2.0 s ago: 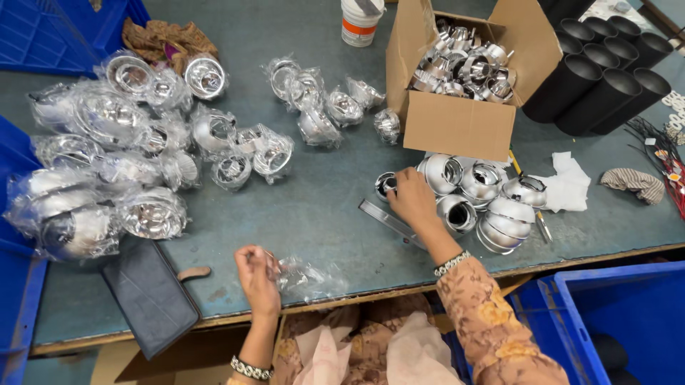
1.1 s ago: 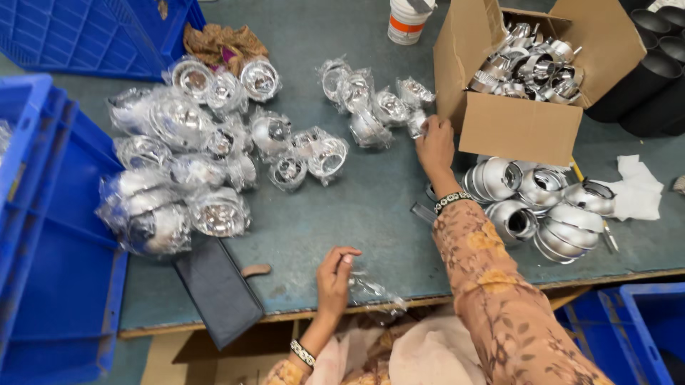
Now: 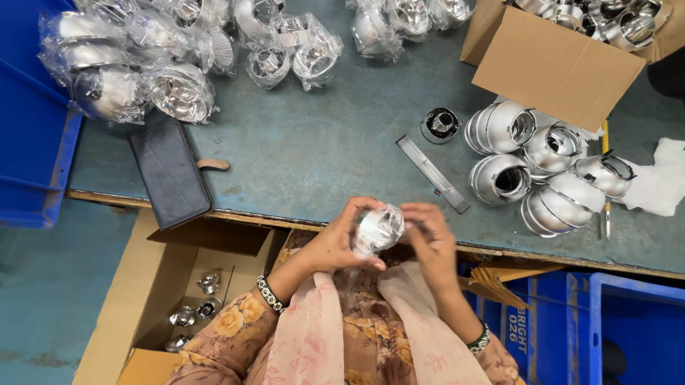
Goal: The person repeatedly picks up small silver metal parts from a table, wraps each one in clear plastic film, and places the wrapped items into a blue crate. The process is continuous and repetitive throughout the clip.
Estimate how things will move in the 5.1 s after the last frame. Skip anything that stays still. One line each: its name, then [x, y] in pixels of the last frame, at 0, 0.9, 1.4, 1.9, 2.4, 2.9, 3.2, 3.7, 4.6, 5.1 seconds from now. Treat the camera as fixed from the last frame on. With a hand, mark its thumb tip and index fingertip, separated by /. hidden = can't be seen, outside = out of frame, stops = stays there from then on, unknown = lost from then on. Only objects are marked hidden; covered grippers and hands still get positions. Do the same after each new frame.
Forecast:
small ribbed chrome part: [379, 229] [366, 229] [372, 233] [380, 221] [370, 218] [363, 221] [367, 223] [440, 117] [443, 78] [443, 78]
small ribbed chrome part: [292, 32] [292, 32] [292, 32] [292, 32] [292, 32] [292, 32] [292, 32] [292, 32] [319, 31] [406, 128]
small ribbed chrome part: [268, 65] [268, 65] [268, 65] [268, 65] [268, 65] [268, 65] [268, 65] [268, 65] [268, 58] [303, 94]
crumpled clear plastic wrappers: hidden hidden hidden hidden hidden hidden hidden [307, 191] [324, 206] [327, 213]
left hand: [384, 269]/[383, 205] [368, 241]/[371, 205] [376, 255]/[369, 209] [398, 247]/[365, 198] [378, 235]/[365, 193] [372, 248]/[363, 195] [374, 250]/[370, 192] [301, 178]/[294, 156] [323, 188]/[318, 194] [323, 191]/[318, 201]
right hand: [411, 223]/[406, 216] [381, 247]/[383, 230] [390, 243]/[395, 240] [422, 217]/[424, 214] [399, 226]/[391, 211] [383, 247]/[383, 192] [390, 230]/[388, 216] [457, 128]/[458, 121] [278, 73]/[264, 25] [425, 113]/[412, 87]

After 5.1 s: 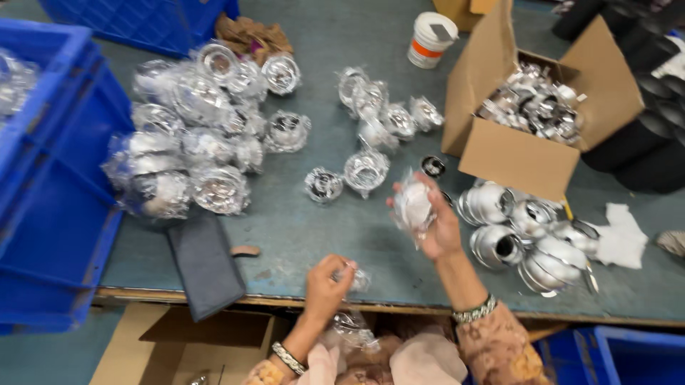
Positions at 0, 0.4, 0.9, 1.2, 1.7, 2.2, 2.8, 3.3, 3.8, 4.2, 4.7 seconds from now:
small ribbed chrome part: [414, 206] [437, 266] [451, 289] [449, 303] [426, 286] [428, 293] [430, 289] [422, 306] [408, 304] [408, 307] [370, 249]
crumpled clear plastic wrappers: [354, 283] [379, 375] [362, 309] [398, 294] [398, 289] [400, 298] [392, 283] [386, 289] [366, 277] [352, 268] [335, 258]
left hand: [350, 263]/[345, 273] [387, 381]/[396, 365] [362, 314]/[379, 310] [411, 297]/[415, 283] [426, 308]/[407, 268] [428, 314]/[410, 284] [409, 290]/[399, 258] [410, 283]/[407, 286] [409, 290]/[407, 285] [403, 283]/[403, 283] [343, 227]/[345, 230]
right hand: [432, 194]/[417, 176] [454, 252]/[435, 233] [464, 279]/[446, 262] [458, 284]/[443, 279] [473, 275]/[467, 267] [457, 281]/[448, 285] [443, 264]/[437, 268] [442, 275]/[431, 281] [416, 297]/[422, 286] [413, 287]/[419, 286] [427, 282]/[428, 282]

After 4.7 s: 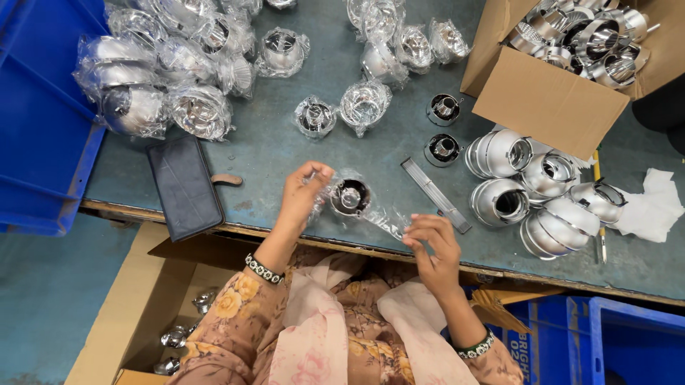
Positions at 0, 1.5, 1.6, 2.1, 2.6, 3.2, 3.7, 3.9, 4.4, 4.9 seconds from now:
small ribbed chrome part: [350, 197] [346, 198] [344, 198] [408, 129] [414, 128] [422, 126] stops
silver dome reflector: [365, 105] [365, 105] [365, 105] [365, 105] [365, 105] [386, 147] [394, 219] [394, 221] [388, 211] [374, 198]
crumpled clear plastic wrappers: [316, 203] [322, 213] [320, 213] [338, 210] [329, 207] [330, 218] [361, 272] [366, 276] [363, 269] [354, 251]
left hand: [327, 170]/[329, 174] [324, 192]/[328, 194] [324, 192]/[328, 194] [331, 203]/[316, 197] [323, 196]/[324, 189] [335, 202]/[331, 180] [371, 230]/[373, 222] [373, 235]/[370, 231] [367, 226]/[368, 218] [359, 227]/[357, 216]
right hand: [408, 237]/[408, 238] [359, 202]/[357, 187] [358, 204]/[355, 189] [416, 134]/[418, 120] [393, 135]/[382, 105] [401, 166]/[399, 146] [423, 229]/[406, 209] [419, 233]/[406, 212] [445, 215]/[449, 204] [398, 247]/[400, 231]

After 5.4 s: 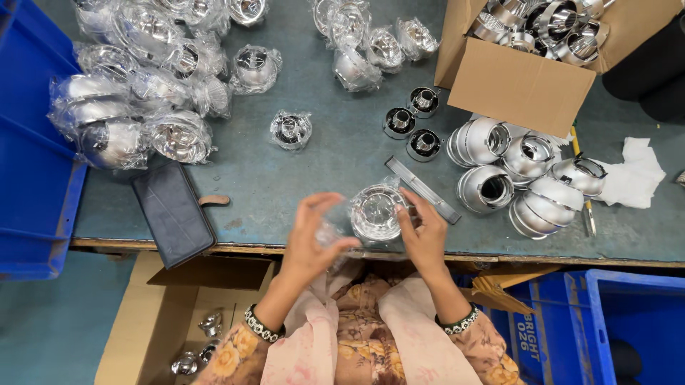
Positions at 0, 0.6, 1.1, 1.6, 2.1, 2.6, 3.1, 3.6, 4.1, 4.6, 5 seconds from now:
silver dome reflector: [378, 213] [381, 226] [383, 222] [357, 208] [309, 180] [342, 205] [383, 196] [464, 198] [643, 190] [603, 171] [594, 171]
crumpled clear plastic wrappers: [332, 235] [347, 274] [356, 267] [336, 246] [318, 227] [323, 247] [314, 211] [325, 211] [319, 212] [323, 213] [354, 233]
left hand: [359, 246]/[344, 204] [359, 228]/[361, 212] [360, 226]/[360, 205] [334, 206]/[333, 188] [296, 185]/[307, 184] [323, 202]/[325, 202] [290, 192]/[300, 182] [288, 197]/[297, 191] [281, 197]/[289, 191] [285, 201]/[292, 194] [322, 212]/[330, 211]
right hand: [398, 207]/[403, 188] [416, 197]/[405, 203] [423, 190]/[410, 197] [369, 230]/[365, 219] [380, 241]/[369, 239] [369, 216]/[369, 195] [416, 205]/[400, 194] [447, 228]/[473, 210] [606, 200]/[659, 191] [588, 186]/[609, 153] [388, 293]/[405, 203]

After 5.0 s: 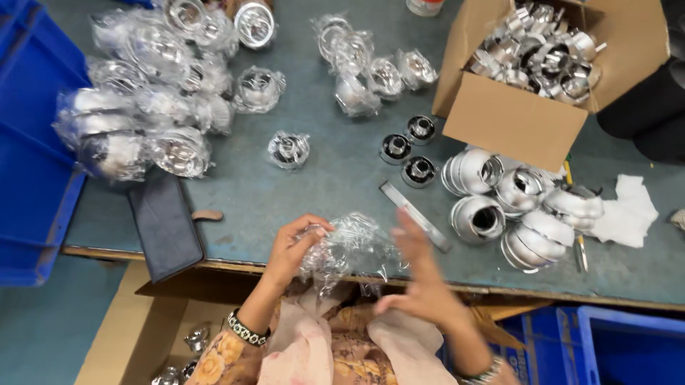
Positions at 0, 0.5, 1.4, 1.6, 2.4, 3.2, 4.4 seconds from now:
small ribbed chrome part: [288, 150] [288, 150] [288, 150] [288, 150] [288, 150] [288, 150] [301, 182]
crumpled clear plastic wrappers: [348, 251] [450, 293] [538, 293] hidden hidden hidden hidden
left hand: [318, 230]/[326, 229] [444, 295]/[445, 268] [406, 327]/[405, 316] [404, 329]/[405, 317] [373, 331]/[371, 317] [365, 324]/[369, 315] [306, 198]/[299, 173]
right hand: [377, 313]/[397, 224] [441, 313]/[458, 298] [503, 291]/[538, 289] [500, 290]/[522, 283] [464, 262]/[474, 243] [517, 299]/[537, 293] [495, 294]/[493, 286]

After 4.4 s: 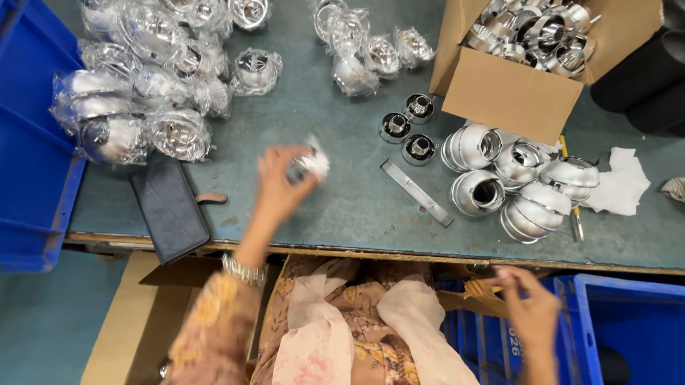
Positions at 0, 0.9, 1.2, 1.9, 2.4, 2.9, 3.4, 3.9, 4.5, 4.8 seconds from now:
small ribbed chrome part: [307, 166] [399, 259] [399, 264] [416, 265] [379, 261] [369, 250] [364, 224] [359, 225] [381, 226] [433, 219]
clear plastic wrapper: hidden hidden hidden hidden hidden hidden [377, 231] [331, 208] [359, 223] [363, 225]
left hand: [313, 181]/[306, 156] [390, 272]/[391, 252] [391, 271]/[386, 262] [380, 265]/[383, 263] [367, 247]/[369, 242] [373, 247]/[378, 230] [339, 194]/[343, 200] [305, 177]/[313, 181] [368, 228]/[357, 199] [336, 207]/[334, 195]
right hand: [501, 270]/[499, 263] [389, 290]/[403, 224] [391, 290]/[390, 240] [431, 278]/[429, 247] [396, 286]/[400, 256] [386, 254]/[394, 246] [393, 249]/[399, 245] [394, 228]/[394, 216] [389, 236]/[392, 229] [451, 228]/[447, 223]

